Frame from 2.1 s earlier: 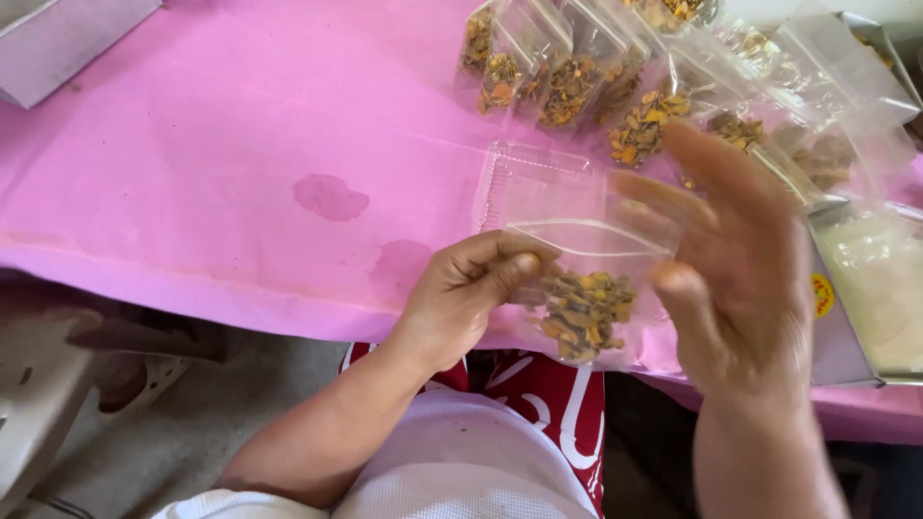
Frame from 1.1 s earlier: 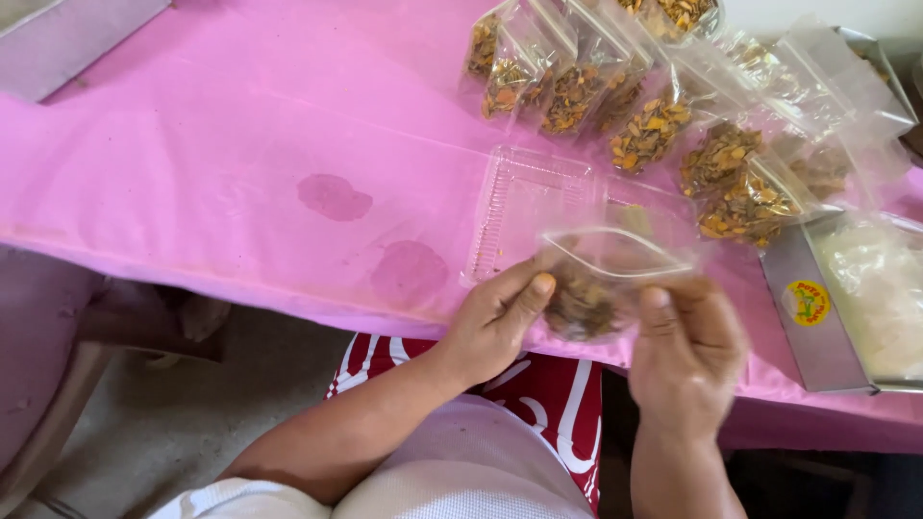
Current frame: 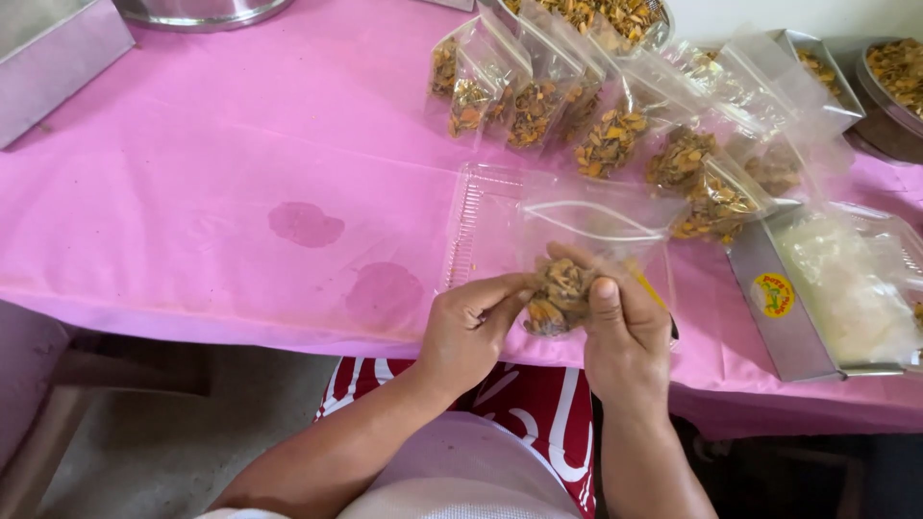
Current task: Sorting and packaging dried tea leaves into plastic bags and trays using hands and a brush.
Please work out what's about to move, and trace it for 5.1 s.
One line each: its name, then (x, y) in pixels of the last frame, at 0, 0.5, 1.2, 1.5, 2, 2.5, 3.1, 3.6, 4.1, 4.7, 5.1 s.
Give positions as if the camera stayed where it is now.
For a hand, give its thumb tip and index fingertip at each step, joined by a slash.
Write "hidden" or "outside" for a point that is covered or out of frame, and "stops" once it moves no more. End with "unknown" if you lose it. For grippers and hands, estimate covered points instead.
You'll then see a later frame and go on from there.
zip bag of dried tea leaves: (583, 271) (583, 284) (588, 287) (580, 298) (574, 309) (571, 280) (576, 303) (550, 333) (556, 359) (557, 369) (557, 370)
left hand: (534, 293)/(549, 280) (531, 303)/(555, 270) (522, 299)/(536, 286) (529, 309)/(536, 298) (520, 299)/(527, 294) (503, 298)/(513, 289) (513, 304)/(520, 303) (536, 303)/(546, 283) (536, 341)/(552, 351) (558, 366)/(563, 365) (548, 359)/(560, 351)
right hand: (601, 277)/(568, 251) (616, 301)/(583, 273) (612, 308)/(610, 284) (590, 319)/(599, 310) (583, 342)/(597, 278) (588, 296)/(594, 287) (589, 294)/(579, 280) (555, 325)/(537, 315) (590, 361)/(584, 335) (568, 381)/(571, 373) (603, 380)/(599, 367)

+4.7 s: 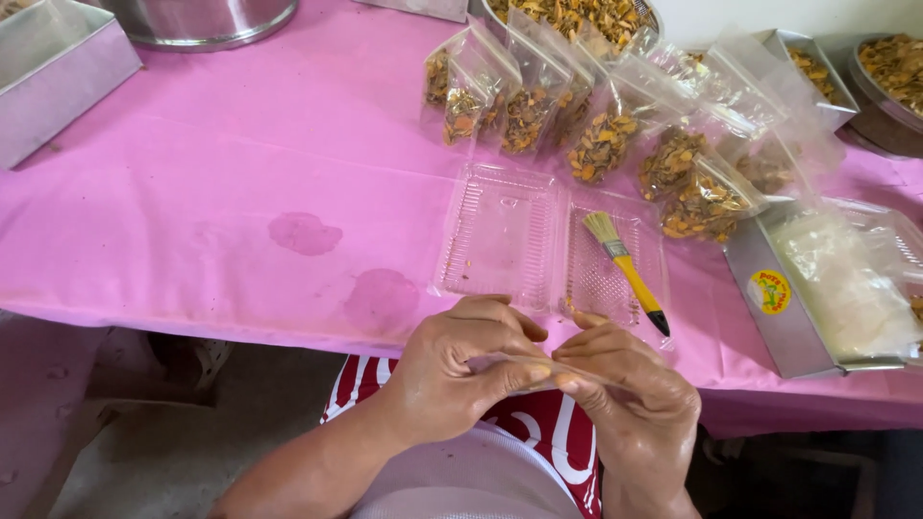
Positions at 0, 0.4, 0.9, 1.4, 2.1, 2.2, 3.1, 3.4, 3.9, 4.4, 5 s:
zip bag of dried tea leaves: (548, 372) (548, 373) (531, 362) (527, 377) (520, 319) (539, 304) (483, 332) (455, 340) (376, 169) (454, 100) (449, 102)
left hand: (549, 368)/(554, 368) (539, 362)/(552, 354) (515, 344)/(521, 332) (538, 364)/(547, 339) (467, 288)/(517, 251) (488, 337)/(541, 288) (493, 392)/(489, 278) (441, 452)/(457, 289) (425, 254)/(353, 122) (476, 162)/(428, 69) (470, 164)/(400, 79)
right hand: (559, 384)/(562, 376) (595, 382)/(590, 369) (601, 374)/(589, 344) (590, 366)/(584, 345) (565, 345)/(564, 321) (572, 336)/(571, 311) (501, 354)/(497, 349) (475, 360)/(468, 360) (462, 382)/(449, 370) (482, 395)/(472, 397) (484, 406)/(469, 408)

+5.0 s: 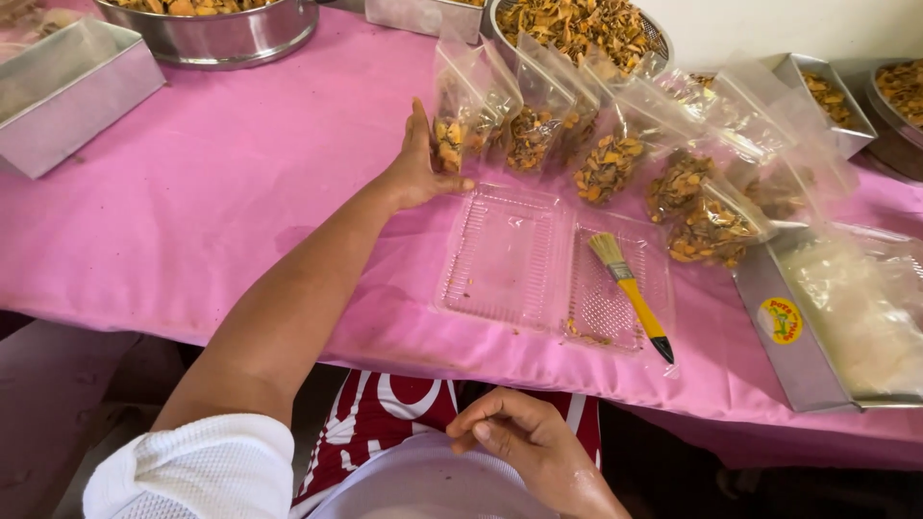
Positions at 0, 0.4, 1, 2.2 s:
empty clear clamshell tray: (560, 270) (560, 270) (543, 274) (220, 182)
yellow-handled brush: (633, 293) (633, 293) (647, 311) (663, 331)
left hand: (474, 183)/(408, 99) (459, 265)/(480, 186) (533, 330)/(534, 349) (302, 282)/(317, 242)
right hand: (474, 430)/(460, 430) (635, 356)/(646, 327) (691, 350)/(680, 319) (730, 365)/(728, 356)

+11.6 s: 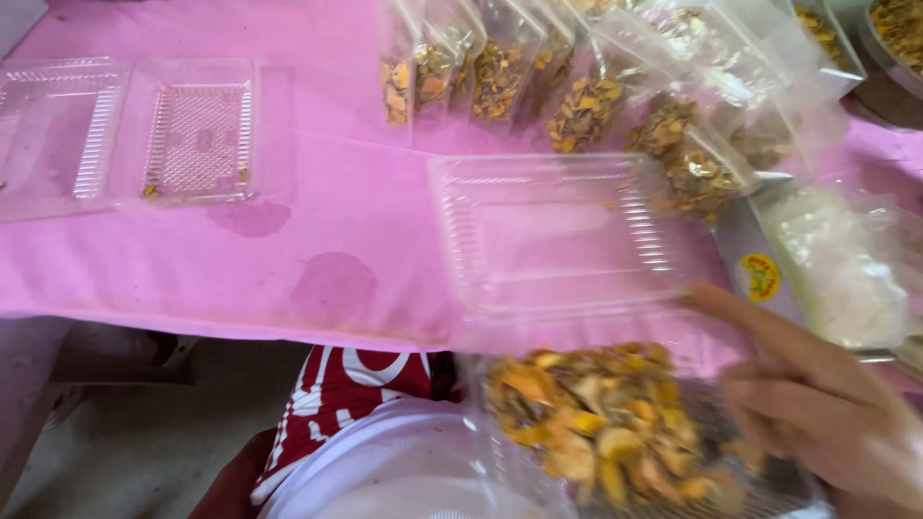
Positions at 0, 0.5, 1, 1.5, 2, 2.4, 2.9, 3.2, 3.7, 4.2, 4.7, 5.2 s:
yellow-handled brush: hidden (629, 382) (635, 330) (641, 270) (628, 285) (706, 329) (658, 407) (649, 400) (662, 406) (637, 406) (665, 362) (662, 358)
clear clamshell tray of dried tea leaves: (591, 346) (477, 262) stops
left hand: (397, 405)/(405, 403) (329, 396)/(338, 398) (340, 476)/(364, 442) (455, 317)/(483, 313) (465, 329)/(469, 332) (455, 320)/(463, 326) (464, 305)/(505, 277) (454, 331)/(482, 303) (467, 321)/(463, 337) (485, 295)/(494, 308) (494, 304)/(508, 301) (495, 282)/(500, 284)
right hand: (741, 386)/(693, 292) (575, 302)/(564, 237) unknown

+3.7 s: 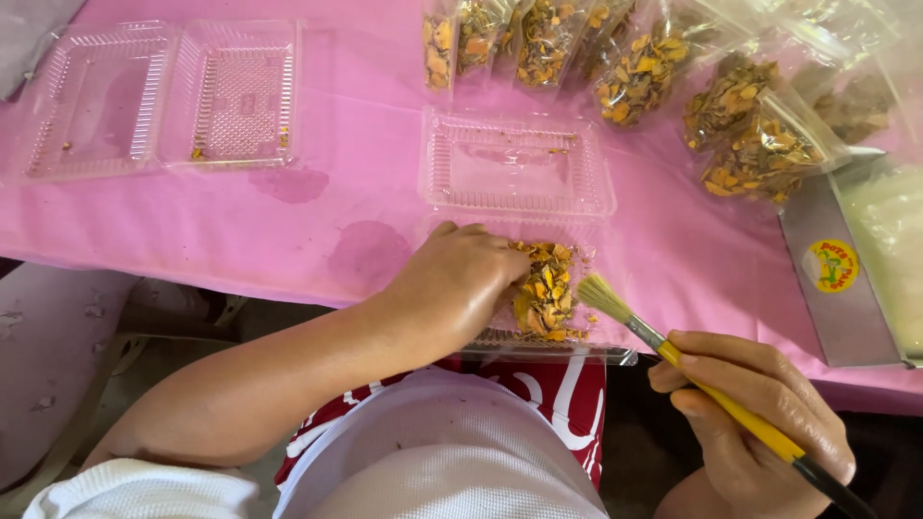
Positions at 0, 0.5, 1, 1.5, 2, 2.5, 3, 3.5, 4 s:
yellow-handled brush: (714, 389) (685, 387) (722, 342) (717, 338) (744, 358) (731, 363) (723, 357) (709, 346) (729, 308)
pinch of dried tea pieces: hidden hidden hidden (540, 260) (499, 174) stops
left hand: (503, 290)/(499, 305) (523, 263)/(533, 277) (533, 271)/(548, 269) (535, 248)/(540, 250) (480, 163)/(466, 176) (458, 266)/(471, 289) (474, 259)/(512, 256) (516, 247)/(548, 163) (521, 260)/(580, 265)
right hand: (680, 396)/(686, 363) (653, 363)/(647, 359) (734, 353)/(707, 344) (715, 336)/(699, 313) (737, 344)/(721, 330) (720, 350)/(707, 333) (707, 342)/(696, 322) (682, 335)/(675, 318) (742, 302)/(727, 299)

